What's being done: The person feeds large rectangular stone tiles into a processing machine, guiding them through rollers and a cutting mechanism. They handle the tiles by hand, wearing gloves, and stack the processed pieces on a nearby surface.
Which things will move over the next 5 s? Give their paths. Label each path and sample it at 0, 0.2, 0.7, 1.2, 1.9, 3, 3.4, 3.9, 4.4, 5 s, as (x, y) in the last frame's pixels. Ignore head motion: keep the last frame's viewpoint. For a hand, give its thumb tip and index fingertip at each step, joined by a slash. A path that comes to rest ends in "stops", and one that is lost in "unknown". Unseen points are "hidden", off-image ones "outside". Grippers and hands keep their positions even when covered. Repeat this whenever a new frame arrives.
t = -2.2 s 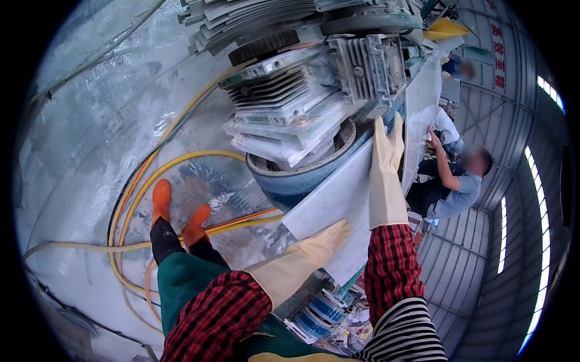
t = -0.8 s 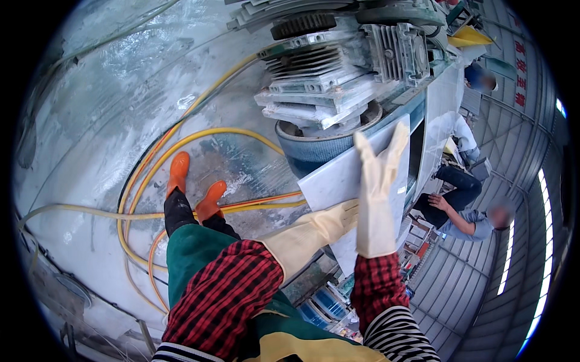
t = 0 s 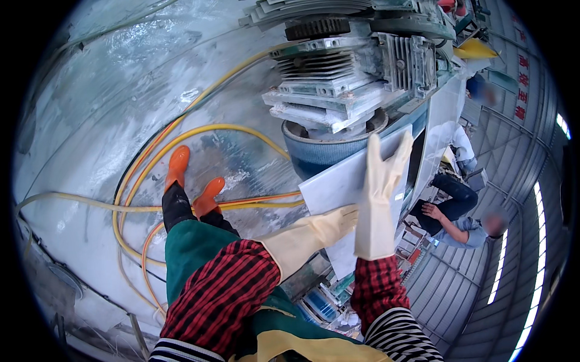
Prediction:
white marble tile: (353, 195) (371, 197) (359, 195) (393, 189) (390, 197) (382, 210) (392, 199) (385, 208) (378, 214) (371, 225)
left hand: (336, 228)/(351, 220) (333, 228)/(350, 220) (342, 245)/(351, 237) (390, 267)/(392, 257) (397, 274)/(395, 265) (378, 277)/(378, 271) (393, 276)/(394, 268) (383, 280)/(385, 273) (369, 283)/(372, 275) (440, 199)/(461, 189)
right hand: (374, 137)/(408, 133) (322, 165)/(370, 139) (328, 266)/(360, 241) (385, 262)/(392, 252) (384, 268)/(391, 256) (371, 273)/(383, 257) (387, 269)/(391, 262) (377, 274)/(386, 260) (369, 278)/(379, 264) (374, 283)/(380, 265)

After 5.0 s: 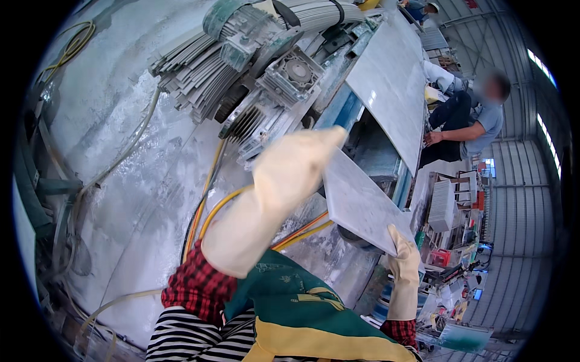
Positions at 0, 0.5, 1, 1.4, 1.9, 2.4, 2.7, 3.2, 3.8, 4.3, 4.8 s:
white marble tile: (362, 201) (363, 198) (369, 199) (359, 196) (352, 201) (349, 202) (351, 203) (344, 213) (372, 188) (370, 196) (368, 203)
left hand: (330, 159)/(345, 139) (315, 150)/(330, 145) (335, 201)/(356, 190) (321, 272)/(339, 258) (357, 248)/(352, 221) (339, 262)/(347, 226) (360, 248)/(348, 225) (337, 239)/(331, 224) (380, 221)/(369, 211) (360, 233)/(352, 216) (346, 246)/(340, 218)
right hand: (396, 245)/(389, 227) (402, 241)/(395, 224) (400, 240)/(395, 224) (398, 240)/(392, 228) (389, 243)/(386, 232) (387, 252)/(383, 236) (387, 250)/(385, 234) (377, 257)/(375, 241) (387, 248)/(391, 232) (367, 251)/(381, 239) (356, 254)/(371, 243)

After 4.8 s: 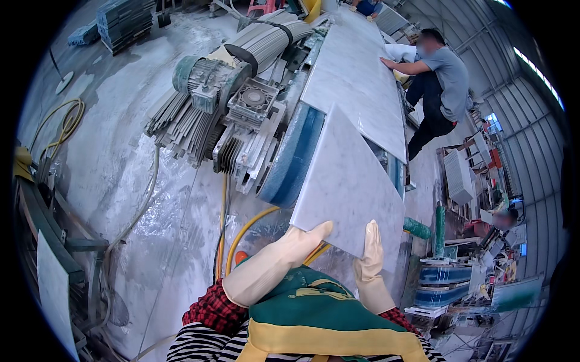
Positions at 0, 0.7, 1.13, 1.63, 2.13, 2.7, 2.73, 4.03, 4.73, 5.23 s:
white marble tile: (350, 186) (357, 188) (347, 188) (340, 191) (342, 191) (325, 190) (327, 189) (334, 191) (335, 201) (361, 217)
left hand: (332, 226)/(326, 206) (343, 232)/(332, 212) (328, 218)/(325, 204) (309, 212)/(319, 208) (304, 213)/(310, 207) (297, 204)/(299, 190) (297, 204)/(299, 189) (321, 208)/(315, 189) (302, 219)/(298, 214) (301, 204)/(298, 199)
right hand: (360, 240)/(369, 225) (362, 243)/(374, 228) (364, 242)/(369, 222) (358, 244)/(363, 222) (379, 252)/(390, 237) (388, 245)/(380, 250) (387, 246)/(379, 250) (384, 250)/(376, 257) (384, 272)/(377, 272) (367, 256)/(357, 249)

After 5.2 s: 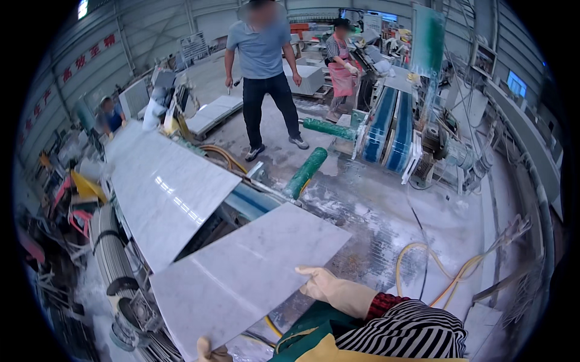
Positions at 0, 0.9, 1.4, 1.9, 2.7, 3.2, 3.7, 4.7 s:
white marble tile: (246, 273) (353, 172) (366, 143) (375, 136) (393, 118) (394, 105) stops
left hand: (204, 339)/(209, 329) (315, 195)/(315, 199) (350, 146)/(341, 149) (372, 136)/(363, 137) (392, 130)/(392, 132) (397, 115)/(397, 117) (401, 124)/(403, 128) (403, 114)/(406, 117)
right hand: (297, 267)/(289, 270) (390, 168)/(386, 166) (398, 139)/(394, 139) (403, 129)/(397, 132) (417, 136)/(413, 139) (408, 128)/(405, 132) (410, 125)/(407, 127) (411, 118)/(406, 121)

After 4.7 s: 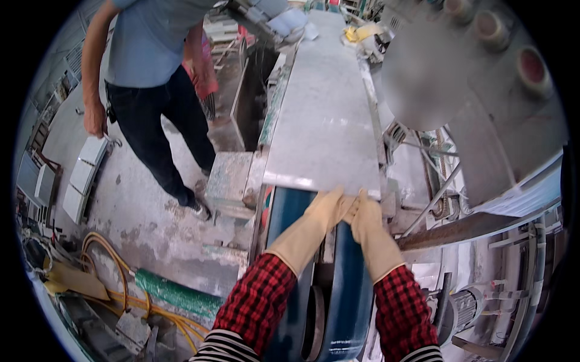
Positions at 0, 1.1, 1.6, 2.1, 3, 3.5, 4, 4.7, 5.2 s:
white marble tile: (324, 136) (333, 128) (327, 132) (331, 129) (333, 118) (328, 119) stops
left hand: (341, 185)/(350, 184) (309, 314)/(313, 294) (306, 311)/(312, 290) (308, 304)/(314, 283) (312, 293)/(317, 274) (314, 289)/(316, 275) (311, 283)/(314, 273) (314, 276)/(320, 257) (313, 271)/(318, 252)
right hand: (363, 190)/(349, 194) (269, 147)/(271, 145) (370, 153)/(372, 151) (389, 153)/(394, 156) (388, 162)/(396, 156) (291, 148)/(297, 139) (290, 169)/(294, 157) (380, 188)/(382, 178) (375, 188)/(377, 165)

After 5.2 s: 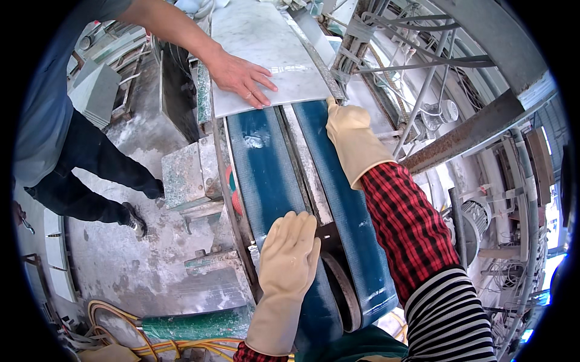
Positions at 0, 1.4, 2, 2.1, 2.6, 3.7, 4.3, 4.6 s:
left hand: (313, 241)/(311, 219) outside outside outside outside unknown
right hand: (337, 128)/(330, 105) outside outside outside outside unknown

